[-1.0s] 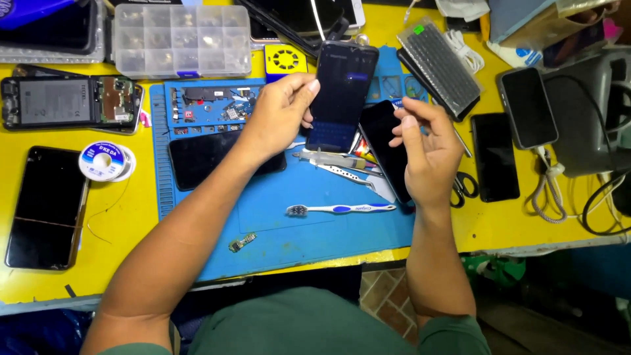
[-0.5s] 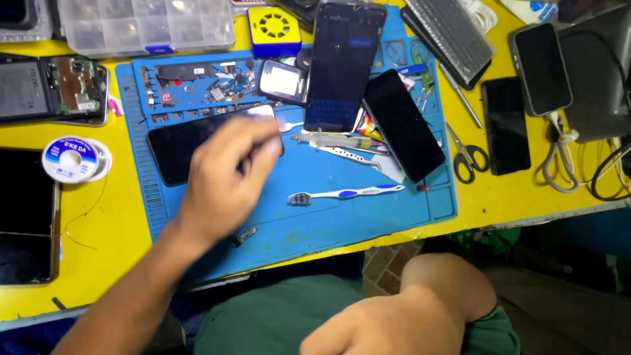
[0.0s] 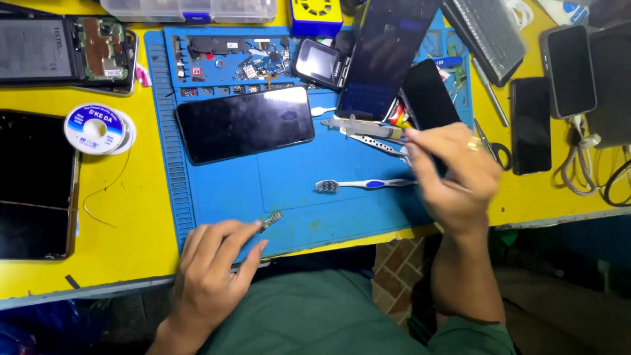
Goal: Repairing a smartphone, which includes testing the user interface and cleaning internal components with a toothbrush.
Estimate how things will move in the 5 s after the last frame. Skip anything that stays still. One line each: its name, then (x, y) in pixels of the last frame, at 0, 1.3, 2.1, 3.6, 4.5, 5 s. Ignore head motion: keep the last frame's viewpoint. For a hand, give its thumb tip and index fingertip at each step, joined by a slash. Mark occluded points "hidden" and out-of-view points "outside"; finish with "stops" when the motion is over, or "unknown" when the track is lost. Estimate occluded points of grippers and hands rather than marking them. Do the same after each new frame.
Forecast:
smartphone with lit screen: (387, 54) (387, 54) (385, 57) (300, 91) stops
white and blue toothbrush: (373, 184) (342, 187) (340, 192) stops
left hand: (264, 245)/(256, 229) (269, 230)/(266, 226) (350, 56)/(358, 50) (253, 97)/(272, 102) (251, 98)/(267, 84) (255, 98)/(275, 90)
right hand: (413, 156)/(413, 151) (353, 187)/(341, 172) (408, 87)/(428, 33) (302, 170)/(300, 99) (295, 181)/(298, 96) (301, 164)/(298, 97)

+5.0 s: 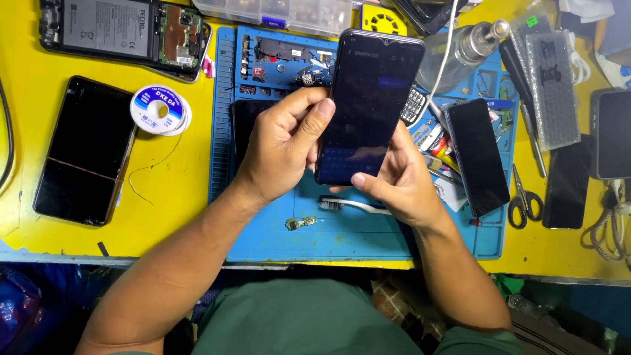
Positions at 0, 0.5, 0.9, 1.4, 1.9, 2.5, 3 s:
right hand: (353, 178)/(363, 113) (357, 184)/(366, 109) (358, 181)/(367, 105) (344, 182)/(365, 106) (364, 174)/(369, 111) (384, 151)/(367, 118) (371, 155)/(365, 126)

